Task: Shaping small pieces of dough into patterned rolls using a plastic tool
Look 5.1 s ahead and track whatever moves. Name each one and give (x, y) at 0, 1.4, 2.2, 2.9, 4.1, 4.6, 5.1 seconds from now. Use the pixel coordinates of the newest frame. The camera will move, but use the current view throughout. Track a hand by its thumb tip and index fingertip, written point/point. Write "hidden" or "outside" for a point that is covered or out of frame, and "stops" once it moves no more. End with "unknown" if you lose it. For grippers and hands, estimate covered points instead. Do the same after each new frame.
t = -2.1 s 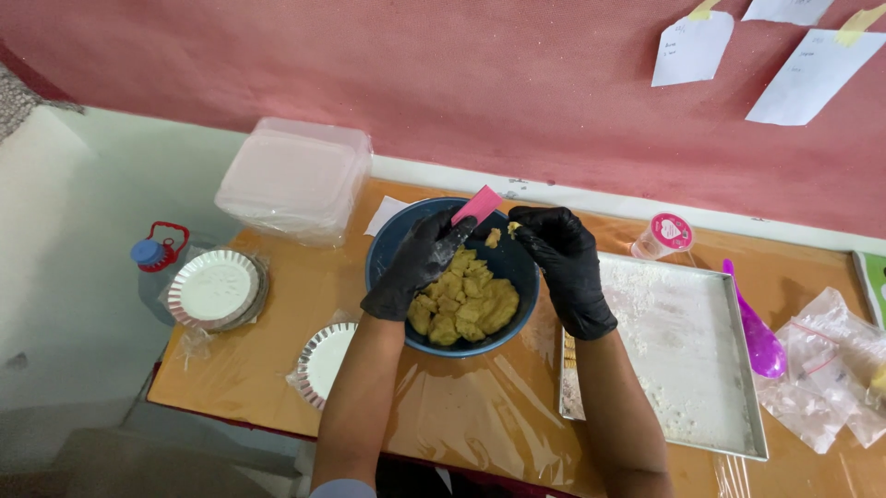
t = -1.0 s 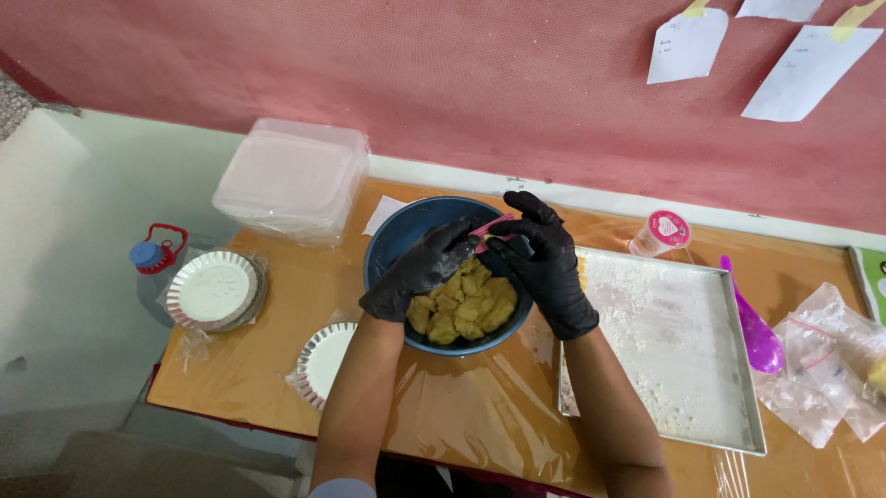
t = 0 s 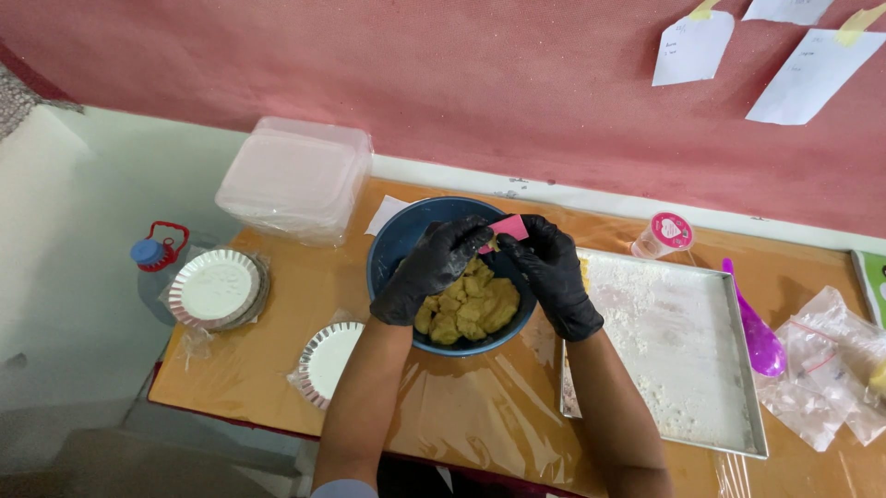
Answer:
pink ridged plastic paddle: (505, 230) (483, 214) (463, 198) (464, 198) (468, 204) (463, 210) (462, 212)
small piece of yellow dough: (494, 242) (477, 221) (463, 203) (462, 204) (470, 209) (464, 212) (463, 215)
left hand: (486, 232)/(489, 225) (485, 228)/(479, 218) (460, 223)/(461, 199) (459, 226)/(452, 201) (485, 224)/(480, 207) (476, 210)/(468, 220) (480, 220)/(475, 222)
right hand: (491, 238)/(498, 228) (513, 222)/(513, 214) (480, 231)/(483, 223) (469, 238)/(478, 229) (491, 242)/(483, 239) (480, 263)/(472, 240) (483, 257)/(474, 232)

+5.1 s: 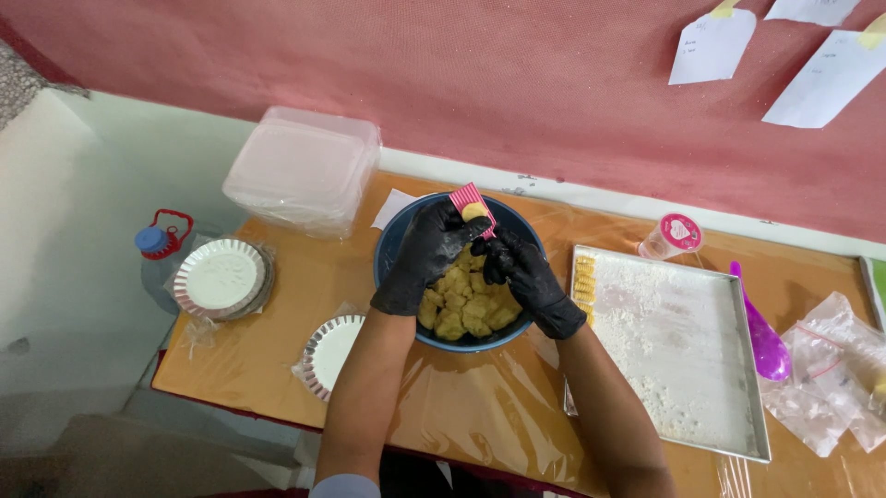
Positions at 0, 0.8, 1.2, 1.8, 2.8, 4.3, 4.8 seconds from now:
pink ridged plastic paddle: (472, 209) (475, 206) (473, 208) (475, 206) (469, 212) (490, 216) (489, 217)
small piece of yellow dough: (473, 212) (476, 210) (476, 213) (478, 210) (475, 217) (496, 221) (493, 225)
left hand: (491, 218)/(485, 219) (496, 218)/(490, 222) (492, 223)/(485, 228) (491, 213)/(482, 212) (494, 225)/(481, 214) (504, 227)/(491, 201) (494, 221)/(489, 203)
right hand: (492, 255)/(483, 229) (493, 253)/(487, 229) (492, 250)/(485, 228) (493, 258)/(488, 233) (489, 252)/(481, 239) (508, 237)/(495, 247) (505, 237)/(495, 245)

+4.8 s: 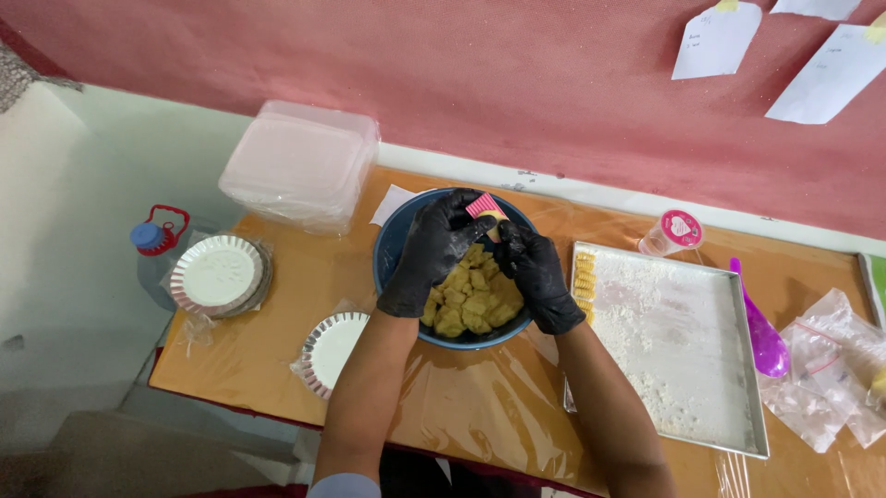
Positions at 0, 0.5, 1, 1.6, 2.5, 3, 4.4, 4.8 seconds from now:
left hand: (493, 217)/(487, 199) (489, 211)/(484, 198) (481, 205)/(479, 199) (488, 217)/(482, 192) (487, 211)/(478, 204) (493, 220)/(487, 198) (467, 199)/(467, 194) (476, 203)/(474, 201)

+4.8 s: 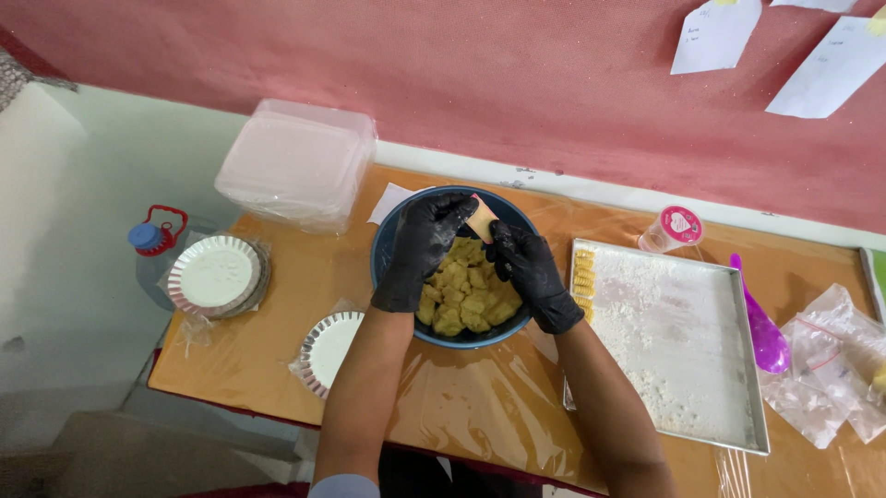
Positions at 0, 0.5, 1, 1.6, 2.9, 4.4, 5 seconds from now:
pink ridged plastic paddle: (482, 219) (483, 216) (485, 216) (486, 215) (469, 204) stops
small piece of yellow dough: (482, 219) (483, 216) (485, 216) (486, 215) (466, 199) stops
left hand: (474, 201)/(472, 199) (479, 204)/(477, 196) (466, 199)/(470, 195) (476, 206)/(475, 194) (476, 199)/(471, 205) (486, 210)/(477, 200) (489, 214)/(477, 196)
right hand: (493, 230)/(484, 240) (498, 231)/(489, 233) (497, 228)/(488, 235) (499, 232)/(491, 232) (503, 248)/(500, 222) (495, 248)/(489, 225) (493, 246)/(488, 226)

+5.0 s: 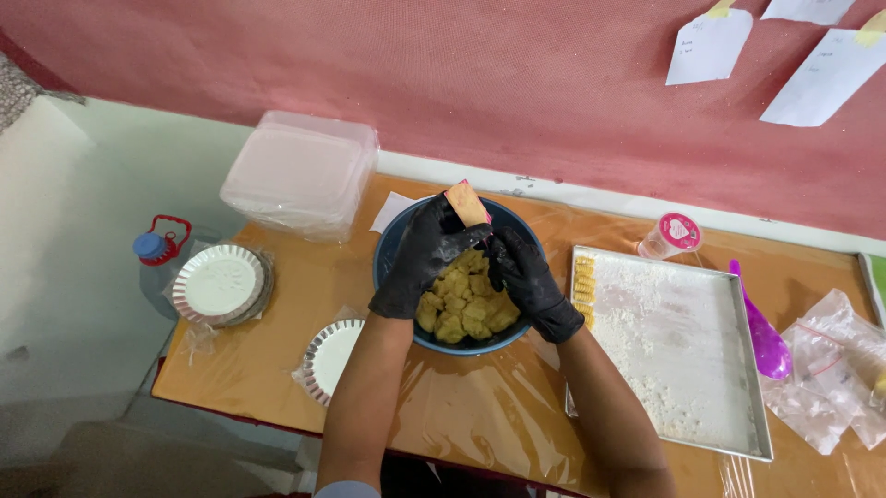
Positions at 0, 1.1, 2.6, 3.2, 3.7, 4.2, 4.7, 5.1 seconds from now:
left hand: (490, 221)/(478, 203) (488, 215)/(474, 204) (493, 218)/(475, 201) (492, 223)/(444, 154) (485, 220)/(451, 162) (481, 214)/(454, 162) (491, 231)/(456, 165) (474, 216)/(438, 164)

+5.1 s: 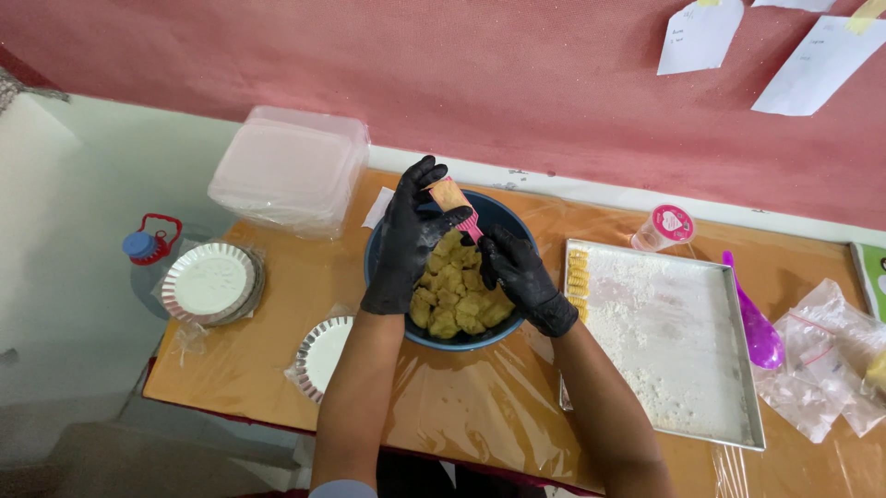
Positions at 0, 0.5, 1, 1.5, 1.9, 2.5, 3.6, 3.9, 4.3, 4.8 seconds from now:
pink ridged plastic paddle: (454, 203) (457, 202) (451, 211) (453, 210) (452, 214) (470, 197) (500, 241) (501, 242) (500, 235) (493, 227)
small piece of yellow dough: (448, 195) (452, 195) (438, 197) (443, 200) (454, 193) (472, 180) (517, 239) (518, 232) (519, 225) (520, 218)
left hand: (466, 212)/(430, 160) (468, 210)/(437, 159) (456, 202)/(429, 163) (464, 209)/(437, 165) (449, 195)/(427, 162) (477, 218)/(469, 201) (484, 249)/(485, 232) (483, 249)/(483, 229) (478, 245)/(479, 227) (475, 239)/(475, 221)
right hand: (489, 253)/(480, 235) (490, 249)/(479, 239) (483, 250)/(473, 243) (486, 250)/(473, 242) (487, 252)/(476, 240) (463, 260)/(462, 240) (504, 246)/(507, 217) (515, 247)/(517, 218) (517, 233)/(528, 217) (515, 233)/(526, 211)

